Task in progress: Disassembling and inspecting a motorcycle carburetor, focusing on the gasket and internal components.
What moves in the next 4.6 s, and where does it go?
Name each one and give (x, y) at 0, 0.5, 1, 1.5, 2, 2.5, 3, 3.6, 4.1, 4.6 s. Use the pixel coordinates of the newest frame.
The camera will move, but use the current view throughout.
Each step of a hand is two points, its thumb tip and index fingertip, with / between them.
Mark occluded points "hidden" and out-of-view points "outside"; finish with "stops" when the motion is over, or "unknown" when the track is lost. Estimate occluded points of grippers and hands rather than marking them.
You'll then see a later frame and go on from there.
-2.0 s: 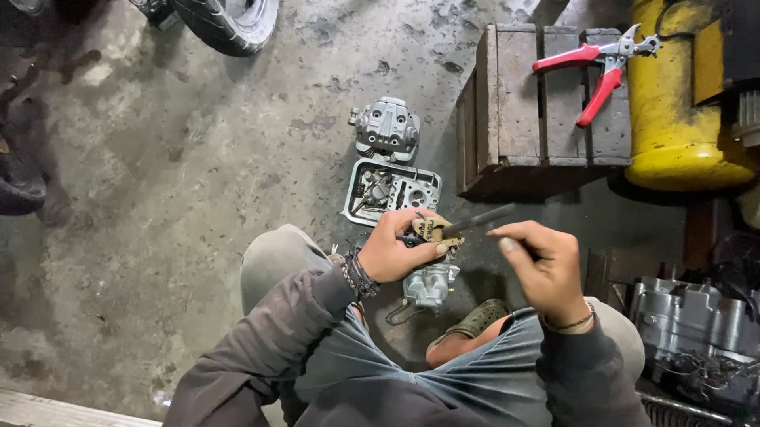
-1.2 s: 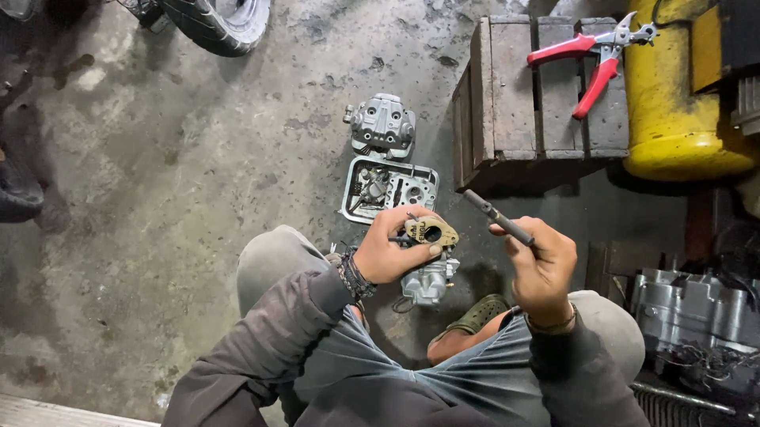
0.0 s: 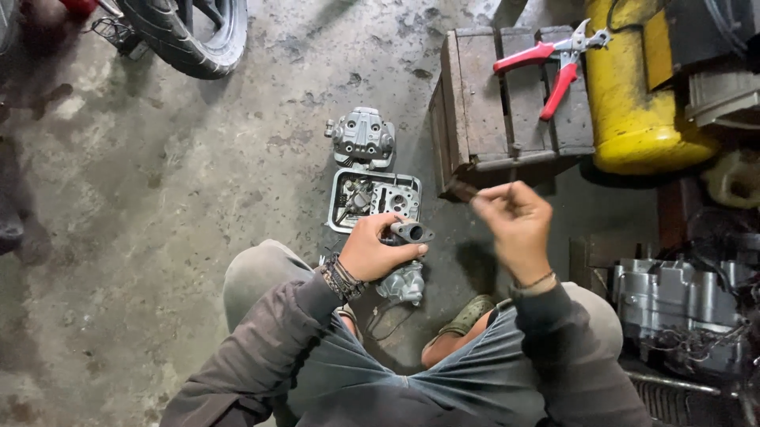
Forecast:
silver carburetor with intake pipe: (401, 268) (399, 256) (397, 251) (391, 246) (370, 121) (372, 156) (395, 218) (401, 247) (407, 233) (396, 214)
tan paper gasket: (468, 192) (495, 141) stops
metal T-handle wrench: (513, 173) (509, 137) (534, 131) (520, 130) (535, 142) (535, 142) (535, 142) (535, 142) (535, 142) (517, 132)
left hand: (423, 251)/(412, 232) (419, 242)/(404, 223) (412, 236)/(397, 215) (406, 233)/(389, 208) (424, 151)/(418, 142) (407, 164)/(409, 152) (402, 204)/(394, 173) (411, 236)/(401, 205) (415, 230)/(403, 206) (403, 200)/(398, 186)
right hand: (476, 204)/(482, 194) (503, 147)/(511, 134) (535, 138)/(530, 132) (518, 137)/(526, 126) (463, 164)/(429, 148) (422, 182)/(412, 162) (417, 202)/(420, 176) (405, 236)/(404, 209) (430, 196)/(433, 174) (525, 141)/(530, 138)

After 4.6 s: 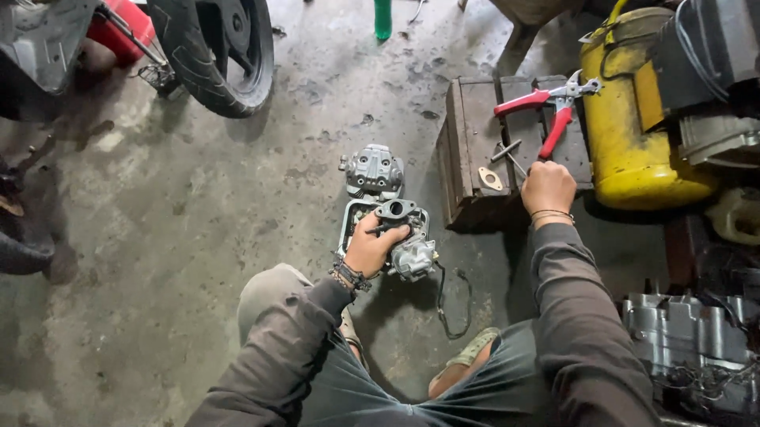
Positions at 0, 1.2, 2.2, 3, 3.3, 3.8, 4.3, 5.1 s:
silver carburetor with intake pipe: (407, 244) (414, 271) (412, 222) (407, 107) (365, 128) (380, 165) (381, 216) (383, 214)
metal T-handle wrench: (522, 171) (494, 248) (485, 234) (472, 166) (504, 178) (532, 201) (461, 241) (452, 240)
left hand: (414, 232)/(410, 219) (426, 260)/(419, 241) (416, 212)/(427, 189) (389, 94)/(413, 75) (362, 132)/(398, 90) (393, 172)/(391, 136) (404, 215)/(404, 193) (410, 207)/(397, 189)
right hand: (531, 179)/(536, 177) (458, 238)/(468, 240) (484, 222)/(484, 217) (475, 132)/(460, 144) (472, 163)/(465, 154) (460, 183)/(469, 170) (433, 204)/(436, 199) (440, 196)/(433, 189)

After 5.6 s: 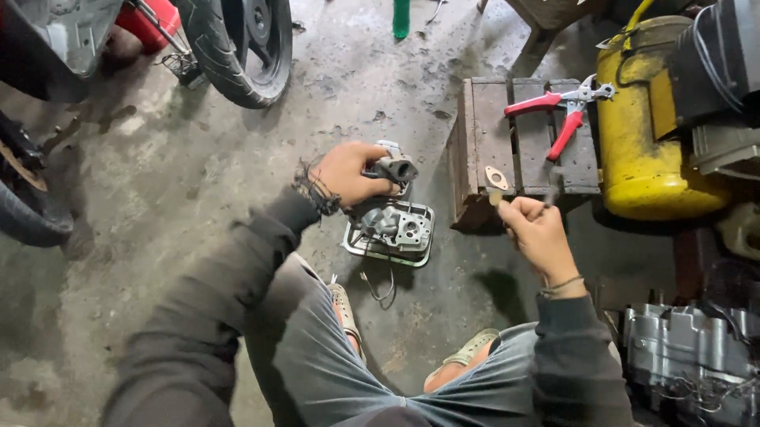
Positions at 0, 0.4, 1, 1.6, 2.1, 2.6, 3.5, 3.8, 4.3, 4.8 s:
silver carburetor with intake pipe: (382, 204) (378, 199) (397, 222) (403, 219) (404, 220) (406, 221) (423, 265) (423, 264) stops
tan paper gasket: (496, 178) (496, 178) (496, 178) (496, 178) (484, 187) (474, 191) (421, 222) stops
metal T-handle wrench: (545, 206) (462, 253) (452, 270) (407, 266) stops
small round tan gasket cutout: (495, 198) (429, 284) (429, 284) (429, 284) (429, 284) hidden hidden hidden hidden hidden
left hand: (392, 191)/(389, 172) (373, 177)/(365, 171) (402, 210)/(387, 193) (406, 207)/(392, 191) (409, 206)/(394, 190) (412, 208)/(399, 193) (430, 246)/(430, 235) (428, 245)/(430, 233) (425, 245)/(428, 228) (424, 241)/(427, 230)
right hand: (499, 206)/(509, 229) (494, 255)/(501, 259) (466, 281)/(464, 281) (498, 233)/(504, 230) (489, 195)/(499, 191) (480, 201)/(485, 198) (427, 224)/(424, 207) (426, 226)/(422, 208) (427, 231)/(422, 208) (427, 234)/(422, 208)

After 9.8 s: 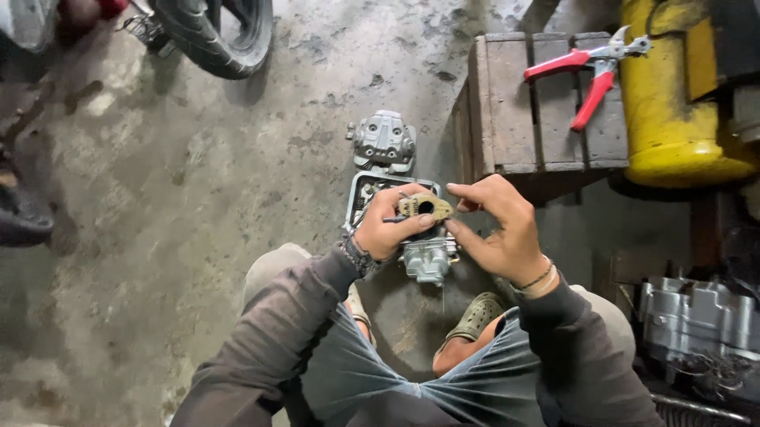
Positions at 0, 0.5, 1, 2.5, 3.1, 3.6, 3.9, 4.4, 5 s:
silver carburetor with intake pipe: (425, 250) (421, 237) (436, 230) (533, 121) (543, 125) (514, 146) stops
tan paper gasket: (425, 208) (421, 193) (439, 181) (666, 118) (680, 120) (607, 137) (503, 169) (448, 202) (451, 216)
left hand: (435, 221)/(437, 205) (436, 203)/(415, 213) (451, 217)/(435, 204) (542, 121)/(528, 117) (559, 148)/(589, 91) (599, 145)/(588, 141) (498, 180)/(494, 181) (440, 206)/(434, 210) (440, 208)/(438, 213)
right hand: (444, 217)/(448, 187) (468, 196)/(463, 175) (454, 186)/(454, 179) (675, 131)/(677, 131) (687, 136)/(689, 135) (621, 143)/(621, 143) (521, 178)/(517, 173) (460, 215)/(459, 213) (465, 226)/(466, 227)

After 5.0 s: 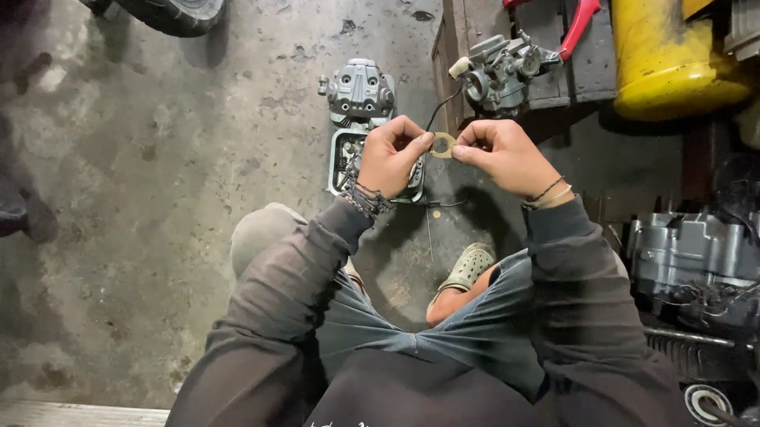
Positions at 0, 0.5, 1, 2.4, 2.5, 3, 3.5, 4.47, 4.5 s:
tan paper gasket: (442, 145) (450, 133) (443, 135) (442, 135) (440, 140) (452, 124) (442, 138) (461, 132) (459, 134)
left hand: (429, 136)/(428, 142) (404, 124)/(399, 101) (408, 125)/(419, 115) (432, 140)/(426, 144) (434, 146)/(427, 148) (412, 132)/(408, 109) (428, 140)/(426, 140) (425, 149)/(421, 136) (426, 151)/(422, 136)
right hand: (458, 156)/(458, 157) (469, 146)/(468, 146) (463, 149)/(463, 149) (461, 139)/(457, 124) (455, 141)/(457, 143) (474, 125)/(473, 129) (456, 144)/(457, 146) (477, 140)/(479, 143) (476, 142)/(479, 145)

